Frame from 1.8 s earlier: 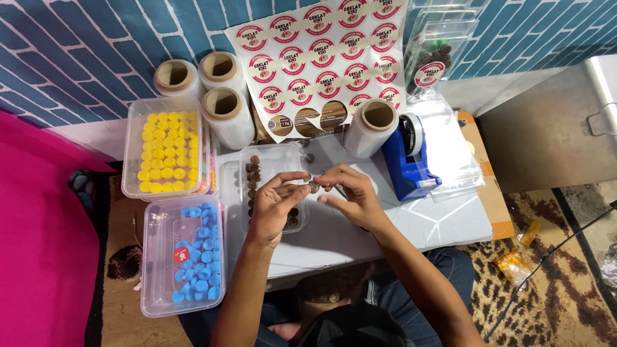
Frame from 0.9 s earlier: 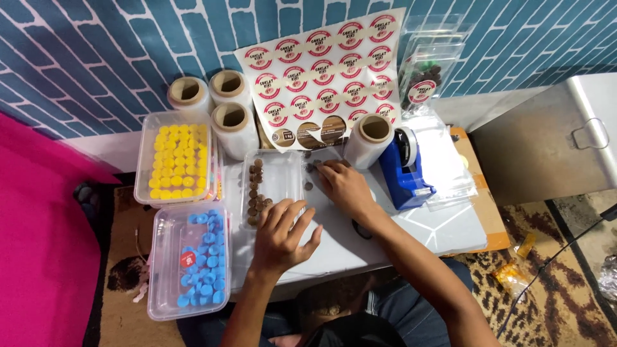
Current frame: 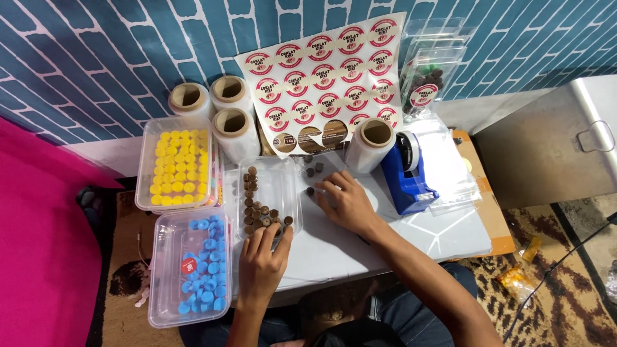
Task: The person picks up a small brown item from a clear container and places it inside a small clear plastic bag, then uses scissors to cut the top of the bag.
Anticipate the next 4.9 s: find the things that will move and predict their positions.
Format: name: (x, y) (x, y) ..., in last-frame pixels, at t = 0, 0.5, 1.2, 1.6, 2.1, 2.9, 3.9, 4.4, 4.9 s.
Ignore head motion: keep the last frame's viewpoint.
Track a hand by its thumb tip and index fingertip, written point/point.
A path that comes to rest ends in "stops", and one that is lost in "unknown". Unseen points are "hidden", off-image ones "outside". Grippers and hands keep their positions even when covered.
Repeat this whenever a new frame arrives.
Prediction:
roll of clear plastic film: (370, 146) (370, 146) (370, 146) (370, 146) (370, 147) (360, 149) (361, 154) (363, 153) (366, 152)
clear container of brown chocolates: (270, 198) (259, 201) stops
left hand: (281, 234)/(289, 228) (275, 239)/(288, 227) (299, 288)/(294, 280) (298, 286)/(286, 282) (316, 261)/(312, 256) (341, 161)/(339, 151) (309, 166)/(313, 163) (305, 168)/(308, 166) (303, 170)/(308, 169)
right hand: (316, 193)/(314, 186) (304, 213)/(297, 203) (310, 203)/(308, 201) (310, 203)/(310, 204) (362, 157)/(376, 140) (354, 157)/(362, 148) (356, 165)/(365, 145) (357, 160)/(366, 146) (361, 161)/(365, 144)

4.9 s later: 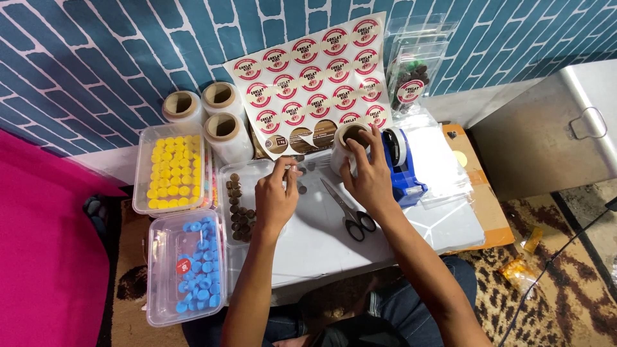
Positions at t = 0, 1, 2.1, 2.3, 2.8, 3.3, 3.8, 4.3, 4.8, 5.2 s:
black-handled scissors: (348, 210) (349, 210) (356, 217) (356, 217) (356, 215) (367, 215) (353, 203) stops
left hand: (291, 169)/(296, 167) (289, 167)/(292, 166) (294, 174)/(297, 174) (296, 183)/(300, 182) (292, 180)/(296, 178) (286, 176)/(290, 174) stops
right hand: (347, 157)/(348, 141) (360, 220)/(367, 219) (355, 162)/(364, 144) (355, 175)/(365, 160) (374, 230)/(381, 225) (373, 231)/(377, 236) (355, 204)/(363, 227) (343, 198)/(355, 222) (347, 207)/(356, 219) (353, 207)/(358, 222)

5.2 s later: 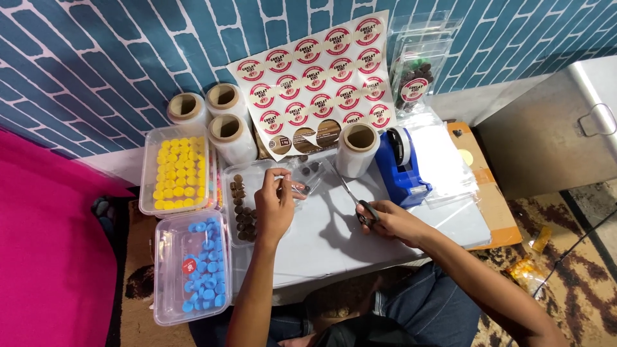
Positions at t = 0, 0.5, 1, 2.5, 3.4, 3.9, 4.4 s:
black-handled scissors: (356, 200) (351, 197) (356, 200) (339, 184) (346, 210) (345, 218) (345, 218)
piece of clear plastic film: (312, 174) (310, 174) (308, 175) (304, 175) (298, 179) (293, 181) (294, 186)
left hand: (286, 178)/(289, 175) (285, 178)/(289, 175) (284, 179)/(287, 176) (276, 178)/(279, 177) (270, 178)/(273, 175) (268, 178)/(270, 174) (263, 183)/(266, 179)
right hand: (355, 207)/(360, 223) (349, 202)/(354, 219) (352, 211)/(362, 221) (338, 196)/(347, 204) (355, 221)/(351, 211) (306, 214)/(306, 215) (293, 197)/(300, 195)

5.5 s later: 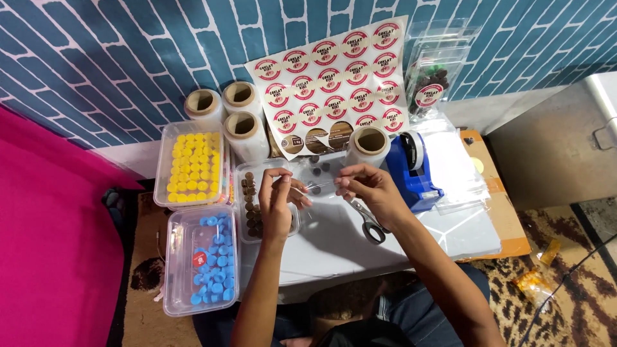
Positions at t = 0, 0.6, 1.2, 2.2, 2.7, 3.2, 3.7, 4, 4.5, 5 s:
piece of clear plastic film: (316, 183) (322, 186) (320, 193) (322, 180) (326, 179) (326, 180) (329, 182) (327, 185) (329, 191) (310, 184)
left hand: (286, 177)/(288, 175) (292, 178)/(294, 177) (296, 184)/(299, 181) (301, 179)/(301, 172) (304, 180)/(311, 174) (310, 184)/(315, 172) (293, 195)/(324, 166) (299, 186)/(322, 172) (303, 179)/(322, 172) (290, 170)/(308, 165)
right hand: (341, 180)/(340, 172) (352, 185)/(350, 178) (339, 183)/(321, 194) (348, 174)/(345, 167) (350, 174)/(345, 166) (347, 178)/(342, 172) (344, 183)/(337, 176) (342, 175)/(336, 167) (347, 176)/(342, 165) (373, 225)/(377, 221)

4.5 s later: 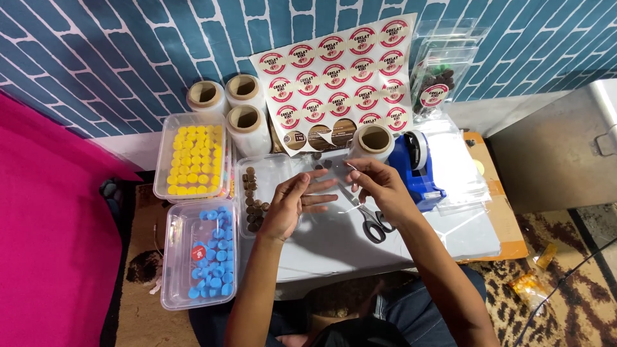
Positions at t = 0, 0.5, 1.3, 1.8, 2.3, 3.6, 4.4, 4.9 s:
black-handled scissors: (367, 216) (366, 211) (384, 238) (355, 238) (351, 237) (344, 223) (341, 214) (339, 210)
piece of clear plastic film: (333, 188) (314, 181) (312, 179) (313, 180) (313, 180) (316, 179) stops
left hand: (307, 175)/(326, 169) (294, 166)/(312, 162) (289, 168)/(307, 164) (290, 167)/(309, 165) (290, 167)/(309, 164) (295, 170)/(314, 168) stops
right hand: (352, 174)/(346, 162) (376, 224)/(380, 220) (395, 262)/(393, 266) (377, 260)/(362, 267) (359, 261)/(360, 263) (351, 246)/(352, 253) (342, 228)/(345, 239) (339, 227)/(347, 237)

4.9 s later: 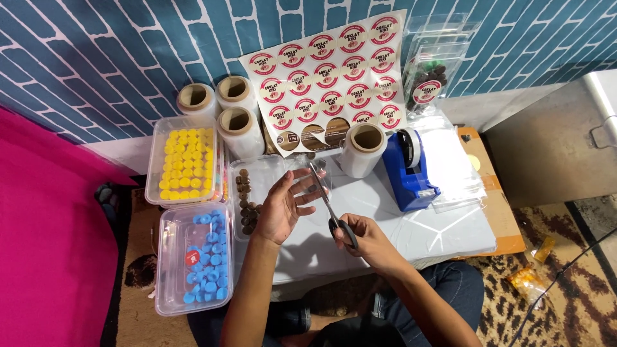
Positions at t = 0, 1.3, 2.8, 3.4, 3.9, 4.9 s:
black-handled scissors: (332, 212) (358, 211) (357, 221) stops
piece of clear plastic film: (312, 180) (311, 186) (305, 190) (315, 194) (315, 194) (316, 189)
left hand: (289, 171)/(309, 169) (290, 174)/(308, 175) (284, 170)/(302, 170) (296, 174)/(315, 169) (301, 175)/(318, 171) (303, 178)/(316, 177)
right hand: (332, 229)/(341, 238) (354, 202)/(352, 204) (342, 186)/(344, 187) (329, 180)/(323, 184) (320, 187)/(321, 188) (325, 175)/(324, 176)

